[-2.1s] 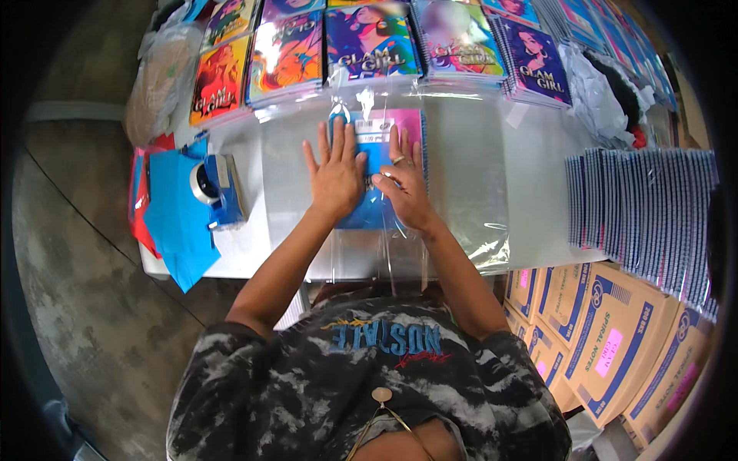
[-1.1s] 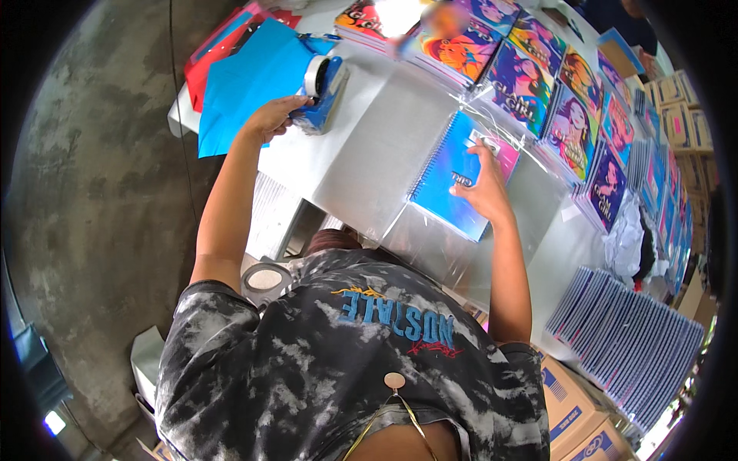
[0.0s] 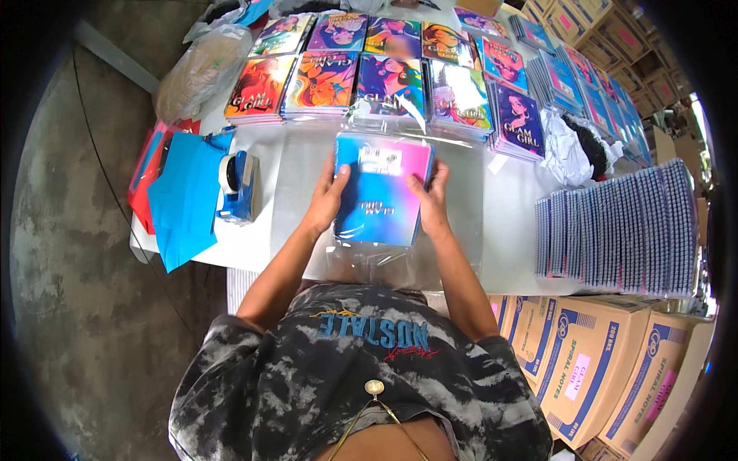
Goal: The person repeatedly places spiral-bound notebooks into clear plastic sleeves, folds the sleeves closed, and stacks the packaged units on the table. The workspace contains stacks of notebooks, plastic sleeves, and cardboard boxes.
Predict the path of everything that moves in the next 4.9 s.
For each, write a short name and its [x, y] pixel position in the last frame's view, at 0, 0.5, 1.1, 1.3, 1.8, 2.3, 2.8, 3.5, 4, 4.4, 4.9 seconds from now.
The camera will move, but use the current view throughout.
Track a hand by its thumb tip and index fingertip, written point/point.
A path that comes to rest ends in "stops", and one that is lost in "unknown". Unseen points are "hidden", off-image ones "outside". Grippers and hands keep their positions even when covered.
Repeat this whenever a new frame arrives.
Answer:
bundle of blue-pink notebooks in clear plastic wrap: [382, 189] [375, 169] [366, 169] [370, 170] [371, 172] [374, 173] [373, 172] [348, 142] [349, 166] [344, 161] [345, 156]
left hand: [348, 166]/[337, 152] [342, 179]/[334, 154] [359, 101]/[311, 60] [379, 136]/[381, 129] [242, 177]/[233, 160] [220, 234]/[228, 238] [366, 187]/[365, 209] [318, 179]/[331, 155] [327, 81]/[306, 76] [305, 164]/[290, 139] [361, 167]/[363, 137]
right hand: [408, 178]/[428, 157] [405, 149]/[423, 132] [377, 181]/[366, 154] [380, 179]/[367, 159] [378, 183]/[377, 180] [385, 179]/[383, 183] [383, 183]/[376, 176] [398, 171]/[413, 123] [419, 44]/[426, 61] [334, 188]/[335, 158] [380, 162]/[385, 136]

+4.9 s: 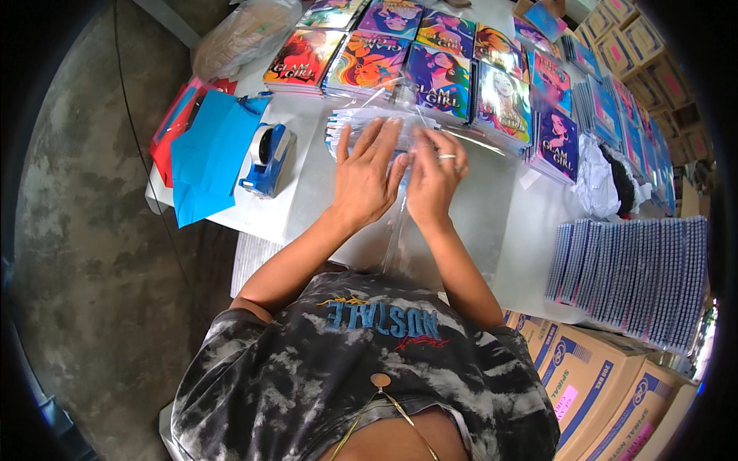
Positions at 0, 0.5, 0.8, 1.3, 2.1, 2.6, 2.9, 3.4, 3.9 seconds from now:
bundle of blue-pink notebooks in clear plastic wrap: [381, 141] [374, 139] [372, 136] [378, 144] [387, 142] [369, 146] [394, 140] hidden [703, 292]
left hand: [396, 155]/[403, 125] [346, 34]/[350, 17] [377, 147]/[389, 137] [246, 168]/[243, 176] [313, 143]/[339, 165] [350, 189]/[332, 190] [350, 174]/[359, 141] unknown
right hand: [415, 153]/[425, 127] [382, 156]/[383, 135] [393, 147]/[395, 129] [397, 155]/[392, 159] [400, 156]/[398, 160] [389, 154]/[381, 103] [429, 183]/[447, 124] unknown

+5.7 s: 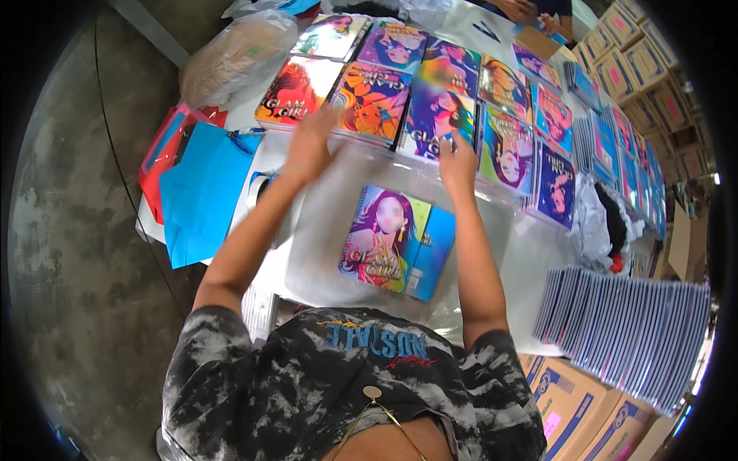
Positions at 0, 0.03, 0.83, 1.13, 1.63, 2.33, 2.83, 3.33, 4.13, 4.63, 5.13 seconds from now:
navy and teal Glam Girl notebook: [438, 124] [436, 124] [457, 157] [428, 236] [428, 236] [428, 236] [428, 236] [428, 236] hidden hidden hidden
red and yellow Glam Girl notebook: [297, 92] [294, 91] [245, 212] [385, 233] [373, 202] [373, 202] hidden hidden hidden hidden hidden
orange Glam Girl notebook with ponytail girl: [370, 103] [370, 103] [370, 103] [370, 103] [394, 206] [396, 254] hidden hidden hidden hidden hidden
cream Glam Girl notebook with sunglasses girl: [331, 36] [331, 36] [331, 36] [331, 36] [331, 36] [327, 38] [382, 240] [376, 242] hidden hidden hidden
violet Glam Girl notebook with blue-haired girl: [392, 46] [392, 46] [392, 46] [392, 46] [392, 46] [392, 46] [392, 46] [379, 44] [251, 76] [393, 243] [395, 242]
yellow and purple Glam Girl notebook: [450, 67] [450, 67] [450, 67] [450, 67] [450, 67] [438, 62] [441, 63] [456, 65] [448, 203] [479, 180] [479, 180]
orange and brown Glam Girl notebook: [505, 88] [505, 88] [505, 88] [505, 88] [505, 88] [505, 88] [505, 88] [505, 88] [505, 88] [505, 88] [495, 75]
left hand: [339, 144]/[335, 113] [332, 111]/[321, 83] [251, 198]/[282, 186] [354, 228]/[338, 208] [397, 250]/[403, 223] [312, 39]/[290, 21] [361, 254]/[333, 248] [405, 66]/[384, 45] [288, 115]/[283, 103] [375, 229]/[352, 192] [363, 220]/[339, 191]
right hand: [434, 143]/[452, 130] [429, 127]/[448, 116] [448, 167]/[444, 146] [448, 242]/[453, 212] [429, 253]/[446, 229] [426, 82]/[468, 73] [421, 81]/[463, 67] [418, 74]/[463, 71] [459, 214]/[446, 210] [513, 140]/[512, 128] [493, 83]/[492, 72]

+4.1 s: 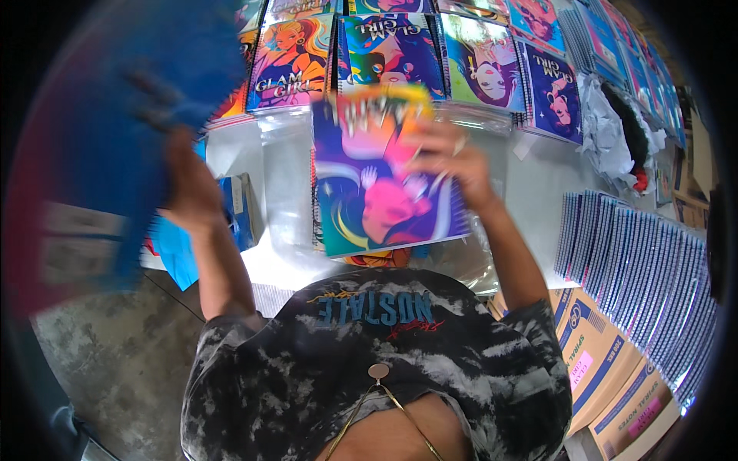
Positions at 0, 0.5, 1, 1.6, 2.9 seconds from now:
dark purple Glam Girl notebook with blue back: [429, 181] [429, 181] [429, 181] [429, 181] [379, 267]
violet Glam Girl notebook with blue-haired girl: [121, 144] [369, 206] [372, 203] hidden [379, 234]
yellow and purple Glam Girl notebook: [390, 173] [428, 128] [428, 128] [428, 128] [357, 309]
orange and brown Glam Girl notebook: outside outside outside hidden [379, 238]
light blue and pink Glam Girl notebook: [536, 20] [536, 20] [536, 20] [526, 13] [390, 217]
left hand: [187, 139]/[175, 132] [347, 194]/[310, 163] [328, 192]/[295, 168] unknown
right hand: [428, 165]/[407, 165] [486, 48]/[480, 34] outside [544, 38]/[564, 51] [404, 304]/[451, 226]

